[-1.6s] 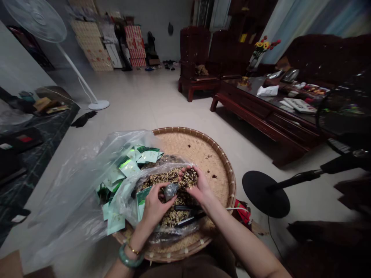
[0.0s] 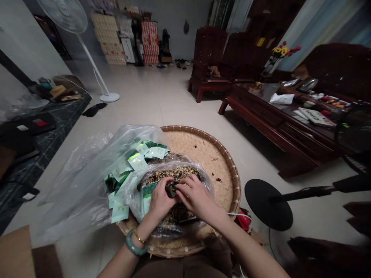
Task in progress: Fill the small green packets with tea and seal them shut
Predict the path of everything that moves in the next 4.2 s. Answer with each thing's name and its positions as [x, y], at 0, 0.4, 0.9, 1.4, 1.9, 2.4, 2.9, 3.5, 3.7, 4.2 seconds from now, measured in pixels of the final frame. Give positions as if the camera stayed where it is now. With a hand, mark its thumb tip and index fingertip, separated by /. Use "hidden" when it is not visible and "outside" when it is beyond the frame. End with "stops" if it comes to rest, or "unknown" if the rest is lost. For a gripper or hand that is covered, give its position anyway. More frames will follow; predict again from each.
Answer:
small green packet: [171, 189] [172, 191] [171, 192] [173, 192] [173, 190] [179, 185] [175, 183] [176, 188] [177, 190] [179, 193]
left hand: [177, 193]/[173, 180] [178, 195]/[175, 185] [175, 195]/[175, 184] [178, 200]/[177, 186] [176, 195]/[176, 184] [177, 194]/[181, 191] [176, 193]/[179, 186] [172, 195]/[176, 193] [175, 198]/[180, 194] [182, 201]/[183, 191]
right hand: [179, 192]/[173, 189] [180, 189]/[175, 187] [172, 193]/[167, 192] [183, 184]/[176, 184] [173, 196]/[174, 193] [185, 177]/[180, 179] [184, 182]/[182, 172] [183, 184]/[187, 186] [180, 191]/[181, 191] [184, 188]/[183, 190]

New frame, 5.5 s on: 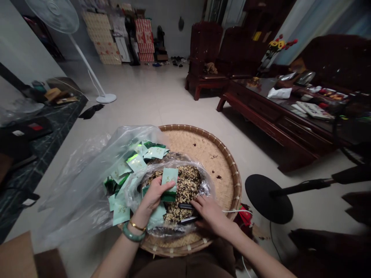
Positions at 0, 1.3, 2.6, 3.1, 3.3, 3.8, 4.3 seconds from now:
small green packet: [169, 184] [178, 197] [178, 193] [178, 191] [179, 192] [175, 188] [177, 201]
black handheld heat sealer: [191, 212] [189, 185] [190, 178] [194, 175] [192, 178] [198, 189] [202, 195]
left hand: [177, 182]/[176, 178] [187, 198]/[185, 189] [187, 193]/[185, 188] [187, 192]/[184, 189] [188, 192]/[185, 188] [176, 176]/[177, 177] [180, 181]/[179, 188]
right hand: [199, 224]/[191, 204] [189, 194]/[184, 183] [188, 186]/[185, 179] [192, 184]/[189, 175] [190, 185]/[187, 179] [201, 198]/[200, 186] [177, 183]/[181, 189]

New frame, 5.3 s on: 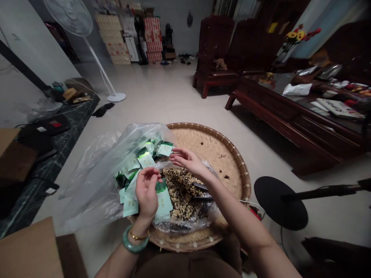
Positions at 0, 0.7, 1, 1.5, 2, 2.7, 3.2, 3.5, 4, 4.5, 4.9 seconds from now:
black handheld heat sealer: [206, 193] [205, 192] [206, 190] [217, 201] stops
small green packet: hidden hidden hidden [163, 201] [167, 201] [182, 183] [176, 187] [172, 193] [172, 194] stops
left hand: [157, 173]/[154, 168] [158, 195]/[164, 182] [153, 194]/[160, 185] [156, 197]/[160, 188] [160, 195]/[158, 197] [181, 184]/[180, 176] [175, 188]/[174, 179] [171, 195]/[171, 183] [171, 195]/[169, 183] [173, 198]/[169, 186] [170, 199]/[169, 188]
right hand: [171, 157]/[170, 151] [206, 200]/[201, 179] [211, 199]/[206, 186] [195, 181]/[189, 175] [185, 168]/[180, 168] [191, 175]/[188, 163] [185, 176]/[183, 171] [182, 181]/[181, 183] [181, 182]/[177, 173] [182, 183]/[179, 182] [182, 187]/[180, 190]

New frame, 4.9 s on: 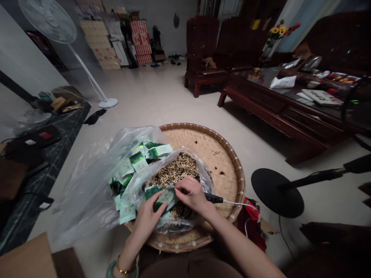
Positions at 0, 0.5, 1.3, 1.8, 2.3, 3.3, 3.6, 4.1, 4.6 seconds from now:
small green packet: [166, 198] [174, 196] [170, 191] [171, 186] [155, 178] [167, 178] [172, 180] stops
small green packet: hidden hidden [181, 196] [171, 200] stops
left hand: [166, 201]/[165, 190] [171, 197]/[174, 193] [168, 193]/[165, 180] [170, 191]/[169, 178] [163, 181]/[155, 174] [170, 183]/[164, 172] [174, 184]/[169, 173] [176, 184]/[171, 172] [176, 183]/[169, 171]
right hand: [177, 188]/[175, 191] [181, 192]/[182, 194] [182, 195]/[177, 203] [187, 172]/[180, 177] [166, 174]/[171, 168] unknown

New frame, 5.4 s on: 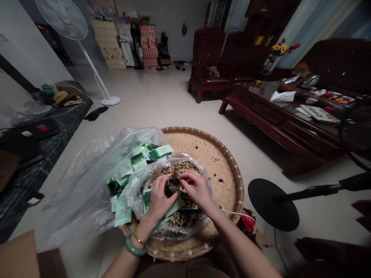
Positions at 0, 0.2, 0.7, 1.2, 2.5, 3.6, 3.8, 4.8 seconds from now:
small green packet: [172, 186] [172, 187] [171, 188] [168, 188] [171, 189] [176, 193] [177, 194] [169, 189]
left hand: [175, 188]/[173, 174] [175, 189]/[173, 173] [174, 189]/[174, 176] [174, 190]/[174, 182] [182, 195]/[179, 191] [184, 202]/[179, 199] [185, 203]/[183, 196] [177, 187]/[176, 183]
right hand: [181, 180]/[177, 179] [180, 184]/[173, 182] [182, 187]/[175, 185] [188, 181]/[183, 178] [177, 186]/[177, 184] [174, 193]/[177, 186] [174, 187]/[179, 193] [201, 208]/[196, 191]

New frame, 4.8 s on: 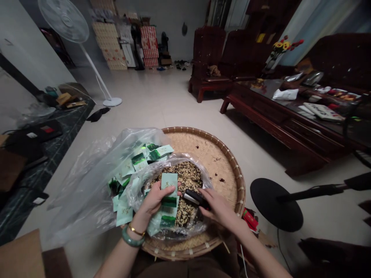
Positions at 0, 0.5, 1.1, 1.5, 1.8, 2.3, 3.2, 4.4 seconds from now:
black handheld heat sealer: [197, 200] [198, 194] [193, 185] [189, 186] [191, 184] [195, 176] [197, 194] [198, 198]
small green packet: [169, 189] [169, 190] [177, 195] [179, 197] [180, 197] [180, 188] [176, 188] [165, 150]
left hand: [177, 187]/[177, 183] [177, 188]/[176, 184] [186, 197]/[185, 195] [189, 198]/[187, 195] [190, 197]/[187, 194] [187, 192]/[184, 190] [183, 190]/[182, 185] [157, 178]/[160, 172]
right hand: [202, 208]/[197, 191] [203, 203]/[201, 186] [193, 193]/[192, 182] [189, 192]/[190, 189] [191, 188]/[193, 188] [197, 177]/[198, 187] [197, 193]/[199, 185] [175, 147]/[180, 146]

